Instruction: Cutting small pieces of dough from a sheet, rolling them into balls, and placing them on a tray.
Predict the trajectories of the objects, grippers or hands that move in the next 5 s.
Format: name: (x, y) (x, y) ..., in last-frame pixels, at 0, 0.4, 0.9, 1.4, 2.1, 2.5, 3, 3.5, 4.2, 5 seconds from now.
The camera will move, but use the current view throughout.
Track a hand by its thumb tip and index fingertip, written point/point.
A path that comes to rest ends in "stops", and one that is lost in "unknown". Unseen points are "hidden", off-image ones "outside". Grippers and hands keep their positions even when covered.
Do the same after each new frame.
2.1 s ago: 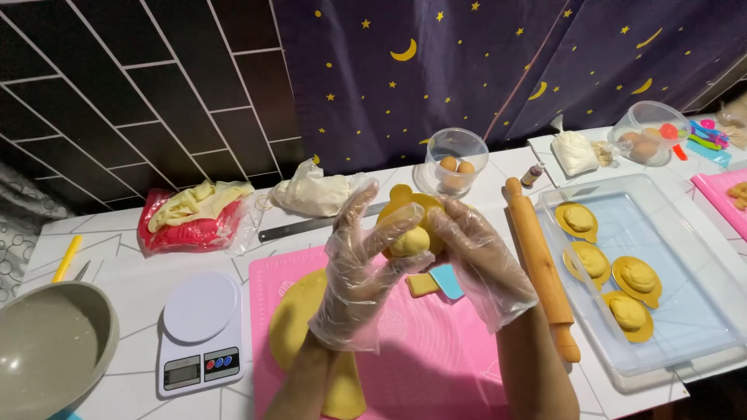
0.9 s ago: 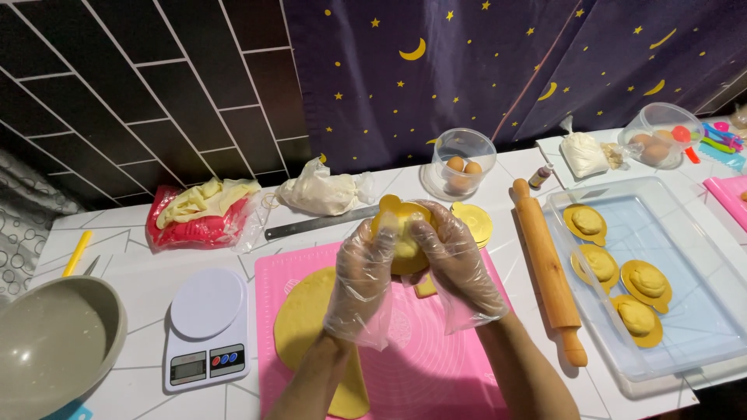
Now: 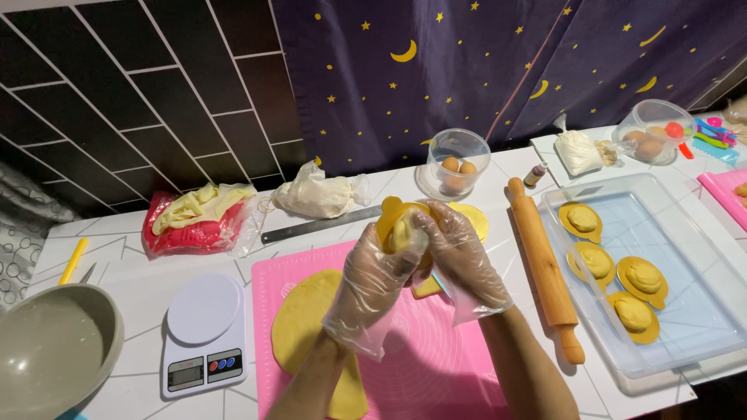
dough ball on round gold base: (406, 236) (404, 234) (401, 239) (402, 240) (406, 241) (397, 243) (385, 232) (381, 219) (377, 227) (397, 240)
left hand: (448, 244)/(425, 230) (406, 223)/(402, 218) (403, 225)/(398, 223) (386, 215)/(401, 229) (430, 241)/(415, 223) (399, 229)/(404, 231) (356, 208)/(390, 222) (365, 215)/(374, 207) (359, 214)/(388, 223) (384, 223)/(403, 230)
right hand: (414, 209)/(404, 203) (407, 227)/(398, 196) (412, 228)/(391, 203) (406, 239)/(390, 202) (409, 219)/(389, 204) (399, 236)/(387, 196) (418, 229)/(382, 197) (403, 228)/(400, 185) (390, 238)/(370, 198) (391, 272)/(385, 220)

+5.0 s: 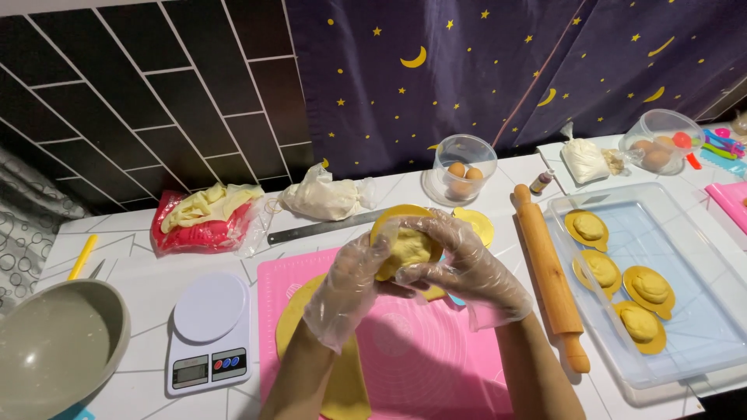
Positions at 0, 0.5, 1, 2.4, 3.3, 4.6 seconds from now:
dough ball on round gold base: (406, 243) (404, 249) (390, 232) (405, 239) (402, 247) (396, 241)
left hand: (395, 225)/(413, 234) (396, 222)/(416, 231) (410, 233)/(405, 242) (396, 246)/(423, 247) (411, 236)/(416, 244) (395, 232)/(401, 236)
right hand: (400, 275)/(395, 223) (404, 277)/(389, 212) (383, 262)/(384, 202) (424, 216)/(402, 211) (420, 225)/(404, 202) (402, 241)/(386, 222)

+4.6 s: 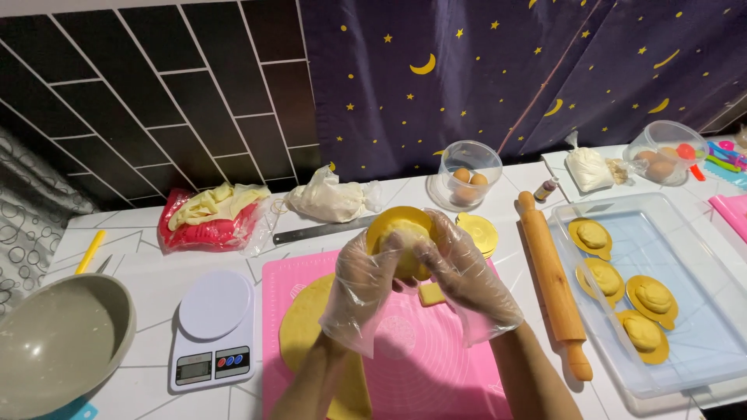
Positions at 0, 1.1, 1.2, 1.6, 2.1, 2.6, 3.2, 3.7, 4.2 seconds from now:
dough ball on round gold base: (404, 241) (412, 244) (413, 244) (419, 250) (414, 250) (401, 243) (411, 241) (405, 231) (400, 235)
left hand: (403, 233)/(408, 237) (448, 256)/(426, 243) (446, 258)/(427, 244) (446, 260)/(430, 251) (432, 240)/(427, 243) (388, 228)/(402, 235) (435, 255)/(419, 228) (411, 232)/(399, 215) (409, 225)/(403, 208)
right hand: (411, 241)/(394, 223) (414, 232)/(416, 249) (417, 228)/(418, 249) (404, 247)/(415, 267) (423, 227)/(425, 258) (406, 242)/(403, 248) (424, 231)/(415, 235) (417, 220)/(395, 219) (424, 230)/(399, 211)

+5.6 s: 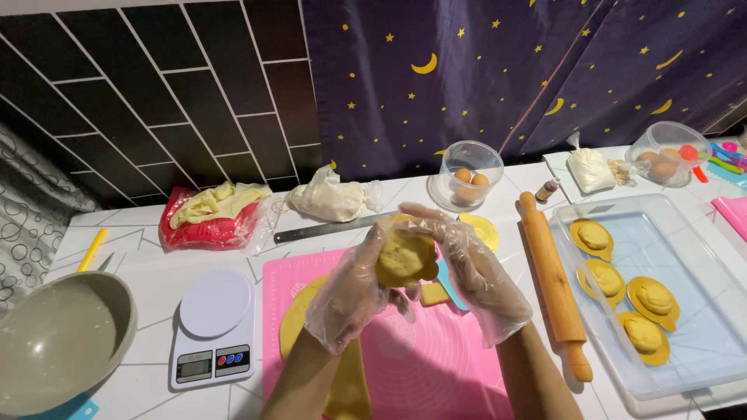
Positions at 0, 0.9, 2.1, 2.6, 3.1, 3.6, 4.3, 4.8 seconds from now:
dough ball on round gold base: (404, 251) (416, 251) (418, 268) (418, 275) (401, 242) (409, 239) (419, 247) (412, 239)
left hand: (386, 224)/(416, 239) (420, 242)/(410, 223) (430, 274)/(422, 269) (437, 284)/(451, 270) (412, 237)/(402, 212) (420, 239)/(414, 224) (440, 252)/(428, 241) (399, 233)/(410, 236)
right hand: (454, 232)/(401, 212) (438, 219)/(427, 191) (488, 258)/(412, 241) (452, 247)/(399, 255) (421, 282)/(418, 220) (431, 250)/(427, 189) (425, 236)/(425, 211) (412, 244)/(396, 208)

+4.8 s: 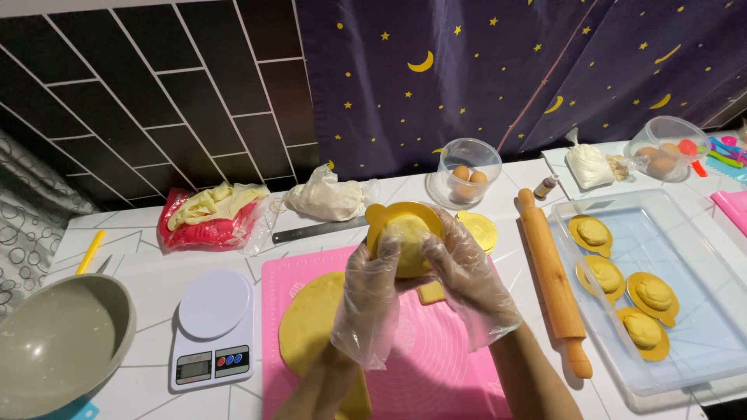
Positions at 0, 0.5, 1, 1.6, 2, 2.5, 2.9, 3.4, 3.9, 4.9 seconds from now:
dough ball on round gold base: (406, 238) (410, 235) (418, 240) (414, 241) (415, 249) (414, 259) (405, 249) (405, 245) (404, 249) (406, 242)
left hand: (394, 232)/(405, 234) (431, 250)/(419, 250) (434, 245)/(428, 256) (432, 253)/(420, 251) (423, 253)/(414, 264) (431, 265)/(428, 268) (423, 250)/(422, 252) (444, 256)/(425, 246) (428, 256)/(415, 242) (435, 257)/(412, 230)
right hand: (405, 243)/(390, 207) (411, 230)/(397, 221) (423, 232)/(419, 231) (411, 232)/(393, 225) (420, 233)/(414, 254) (425, 237)/(413, 245) (421, 244)/(406, 219) (408, 242)/(390, 224) (414, 241)/(387, 238) (407, 240)/(393, 223)

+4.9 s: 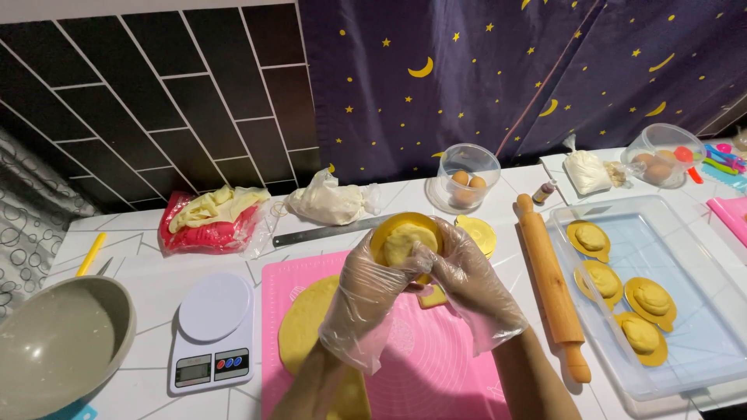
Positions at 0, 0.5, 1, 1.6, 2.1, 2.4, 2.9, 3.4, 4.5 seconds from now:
dough ball on round gold base: (407, 244) (412, 251) (418, 255) (406, 264) (402, 253) (401, 249) (401, 236) (406, 242) (418, 251)
left hand: (436, 259)/(413, 232) (439, 265)/(420, 237) (452, 266)/(437, 243) (413, 266)/(413, 243) (399, 231)/(406, 228) (400, 223)/(405, 219) (425, 247)/(385, 208) (420, 249)/(397, 216) (440, 272)/(425, 230)
right hand: (409, 242)/(395, 225) (413, 241)/(403, 231) (411, 229)/(408, 214) (466, 255)/(411, 232) (449, 230)/(409, 210) (451, 252)/(415, 209) (421, 250)/(415, 201) (416, 243)/(404, 229) (416, 244)/(411, 219)

